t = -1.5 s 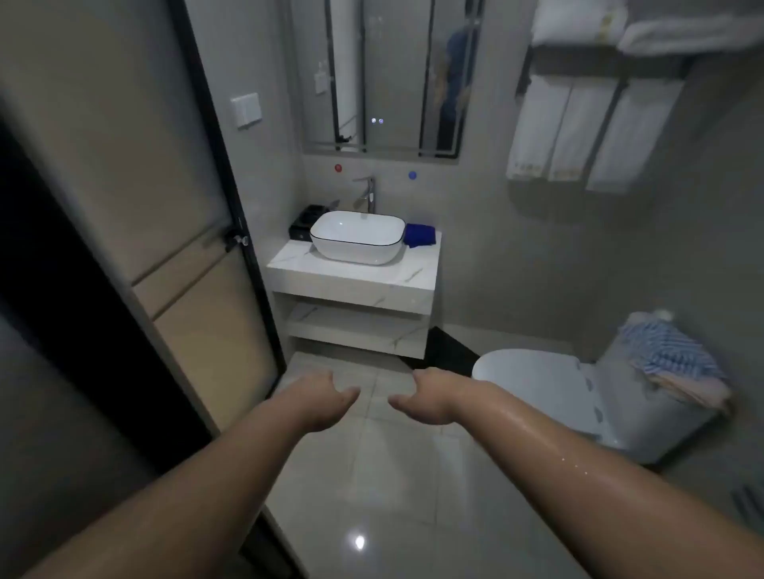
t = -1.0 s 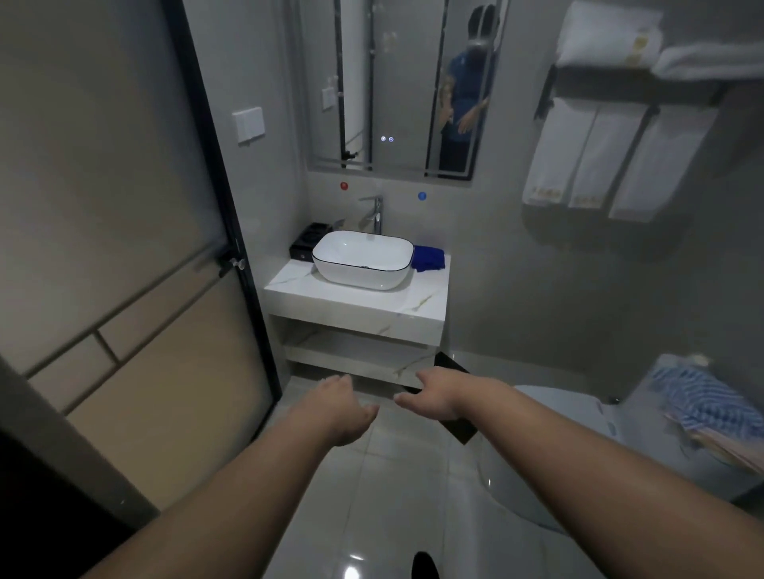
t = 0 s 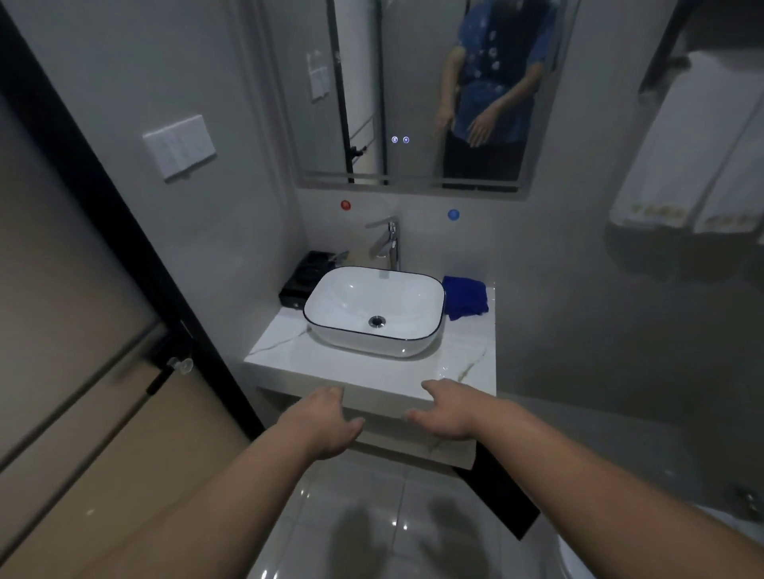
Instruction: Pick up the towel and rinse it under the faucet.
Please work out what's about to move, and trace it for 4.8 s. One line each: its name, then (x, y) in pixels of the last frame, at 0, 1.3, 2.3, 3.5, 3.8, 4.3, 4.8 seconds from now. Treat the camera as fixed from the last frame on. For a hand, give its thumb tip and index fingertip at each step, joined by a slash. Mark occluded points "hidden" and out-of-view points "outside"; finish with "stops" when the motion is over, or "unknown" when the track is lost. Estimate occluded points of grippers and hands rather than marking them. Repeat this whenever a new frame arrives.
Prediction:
blue towel: (466, 297) (466, 297) (460, 290) (381, 273) (377, 266) stops
left hand: (363, 418)/(342, 393) (365, 275)/(357, 265) (375, 273)/(380, 265) (366, 283)/(369, 281) (365, 261)/(367, 265) (373, 222)/(375, 232) (372, 216)/(375, 219)
right hand: (406, 410)/(426, 377) (387, 272)/(399, 269) (450, 295)/(470, 306) (393, 263)/(390, 258) (420, 281)/(436, 279) (433, 304)/(437, 315) (434, 303)/(436, 311)

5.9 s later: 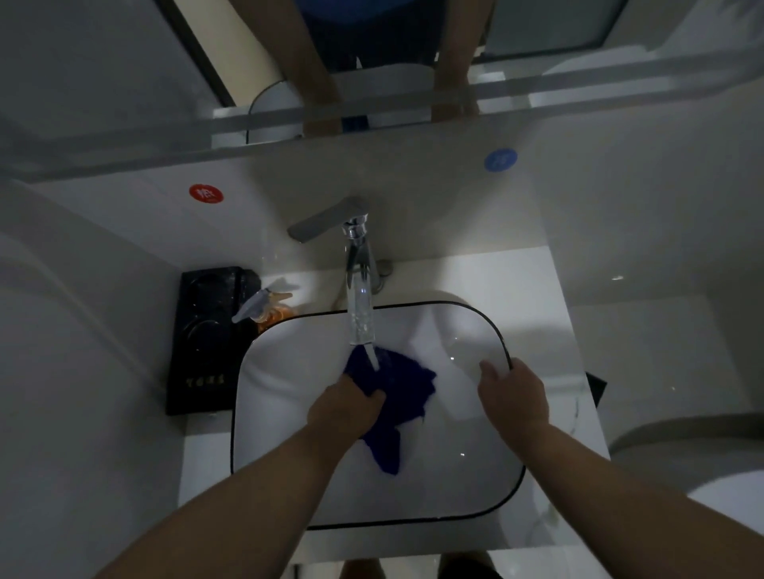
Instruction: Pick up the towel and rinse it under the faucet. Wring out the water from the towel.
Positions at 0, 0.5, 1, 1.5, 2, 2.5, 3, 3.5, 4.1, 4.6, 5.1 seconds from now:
blue towel: (392, 396) (385, 405) (388, 394) (393, 382) (399, 390) (400, 382) (372, 401) (379, 398) (379, 398) (375, 398) (369, 409)
chrome faucet lever: (325, 220) (325, 220) (325, 220) (325, 220) (325, 220) (325, 220) (325, 220) (325, 220) (326, 239) stops
left hand: (381, 391)/(361, 387) (383, 374)/(353, 371) (413, 415)/(368, 370) (383, 361)/(348, 357) (400, 367)/(372, 365) (422, 423)/(394, 358) (390, 397)/(346, 371) (389, 389)/(350, 375) (388, 388)/(345, 362) (383, 387)/(358, 377) (387, 386)/(362, 374)
right hand: (486, 365)/(495, 379) (484, 363)/(496, 377) (485, 363)/(496, 376) (484, 362)/(495, 376) (485, 362)/(496, 377) (485, 362)/(496, 376) (484, 362)/(495, 377) (483, 359)/(493, 343) (309, 298)/(292, 246) (409, 393)/(406, 406) (372, 355)/(358, 369)

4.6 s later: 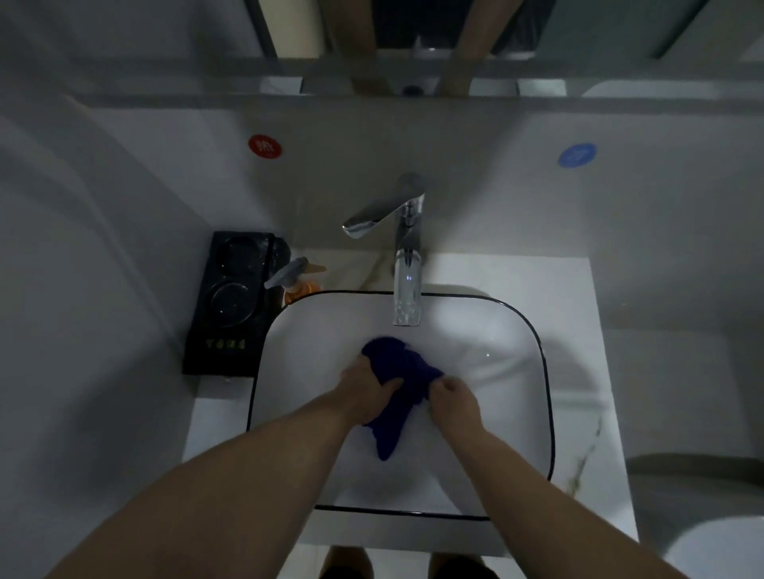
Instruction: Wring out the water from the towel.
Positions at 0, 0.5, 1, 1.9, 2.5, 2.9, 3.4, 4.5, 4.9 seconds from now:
blue towel: (399, 386) (410, 385) (411, 401) (435, 393) (405, 341) (382, 332) (367, 360) (418, 416) (435, 391)
left hand: (406, 376)/(377, 364) (430, 372)/(398, 358) (441, 428)/(412, 363) (466, 380)/(454, 350) (421, 358)/(407, 348) (427, 341)/(402, 336) (419, 391)/(405, 386) (439, 443)/(422, 433) (421, 409)/(413, 374)
right hand: (433, 386)/(429, 399) (413, 339)/(394, 352) (384, 360)/(390, 341) (400, 287)/(416, 349) (463, 277)/(419, 293) (429, 353)/(431, 343) (448, 396)/(424, 384) (443, 406)/(439, 388) (460, 420)/(453, 412)

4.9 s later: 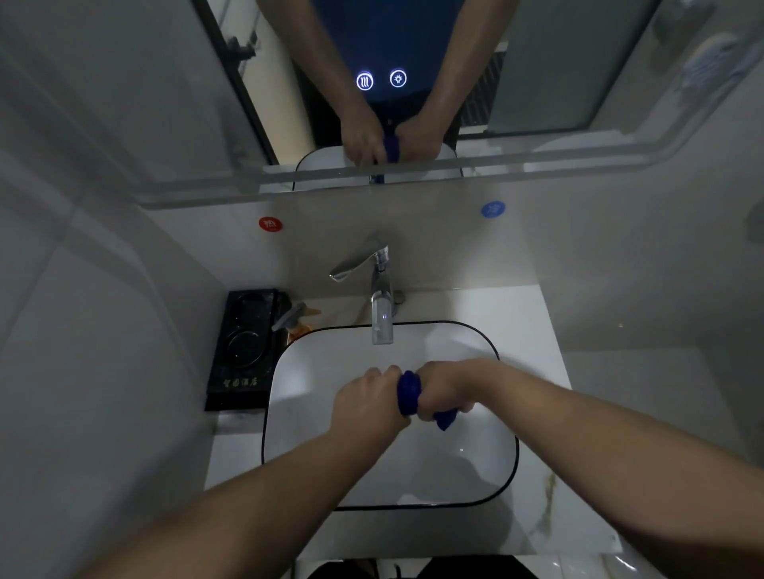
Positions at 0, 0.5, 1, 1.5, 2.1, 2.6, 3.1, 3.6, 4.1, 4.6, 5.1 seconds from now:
blue towel: (411, 394) (393, 393) (389, 403) (408, 386) (403, 392) (407, 390) (402, 363) (401, 401) (393, 380) (393, 378) (401, 370)
left hand: (402, 411)/(393, 384) (410, 412)/(405, 418) (410, 431)/(402, 404) (415, 413)/(392, 390) (426, 421)/(415, 396) (406, 414)/(398, 375) (421, 385)/(409, 371) (428, 426)/(419, 428) (387, 327)/(394, 384) (378, 345)/(383, 373) (390, 343)/(392, 367)
right hand: (430, 413)/(425, 409) (408, 408)/(380, 351) (413, 396)/(378, 363) (415, 411)/(410, 385) (419, 389)/(413, 354) (429, 423)/(426, 415) (429, 386)/(416, 322) (431, 400)/(401, 371) (411, 380)/(399, 358) (395, 405)/(388, 396) (394, 390)/(394, 376)

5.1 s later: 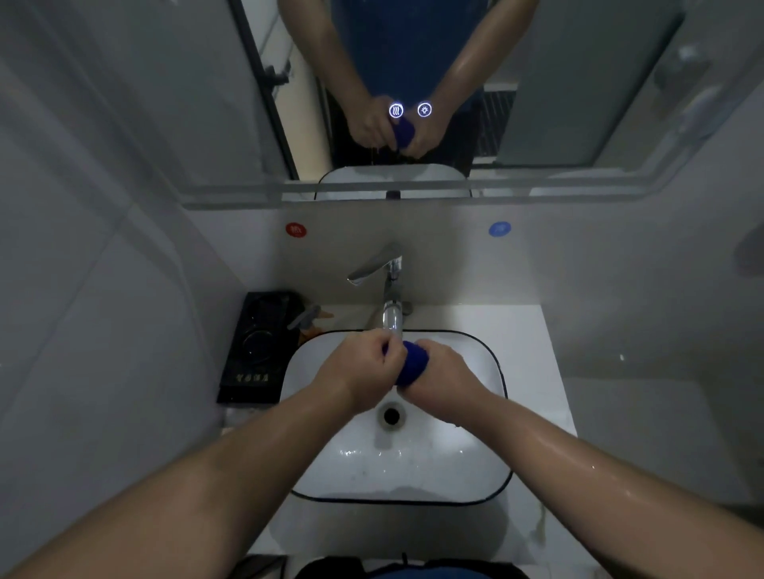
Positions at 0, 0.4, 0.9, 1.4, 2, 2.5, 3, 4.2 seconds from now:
blue towel: (411, 363) (411, 363) (423, 351) (387, 326) (346, 316) (373, 347) (377, 321) (471, 363)
left hand: (403, 337)/(403, 360) (402, 335)/(405, 356) (433, 329)/(412, 341) (382, 320)/(379, 300) (309, 275)/(330, 257) (267, 221)/(288, 235) (371, 194)/(395, 171) (533, 267)/(552, 276)
right hand: (403, 382)/(404, 369) (391, 388)/(394, 357) (426, 370)/(434, 308) (407, 312)/(402, 317) (463, 311)/(455, 321) (472, 275)/(461, 299) (387, 378)/(382, 336) (518, 252)/(514, 239)

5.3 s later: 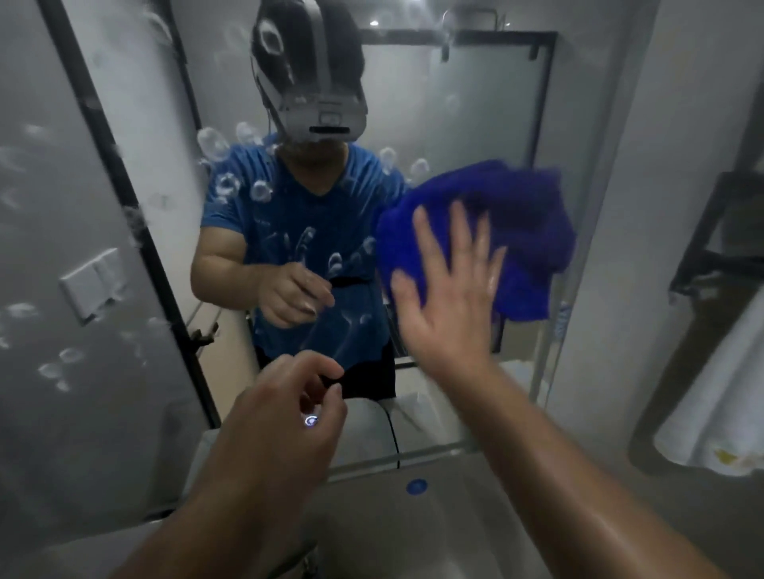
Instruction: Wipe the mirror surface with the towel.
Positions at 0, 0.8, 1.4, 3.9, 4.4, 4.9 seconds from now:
blue towel: (480, 242) (419, 183) (320, 77) (289, 183) (273, 266) (286, 379)
left hand: (341, 388)/(348, 380) (309, 409)/(305, 390) (186, 450)/(202, 450) unknown
right hand: (399, 278)/(422, 216) (334, 232)/(351, 150) (244, 87)/outside (265, 164)/(287, 141) (235, 264)/(251, 210) (290, 322)/(308, 308)

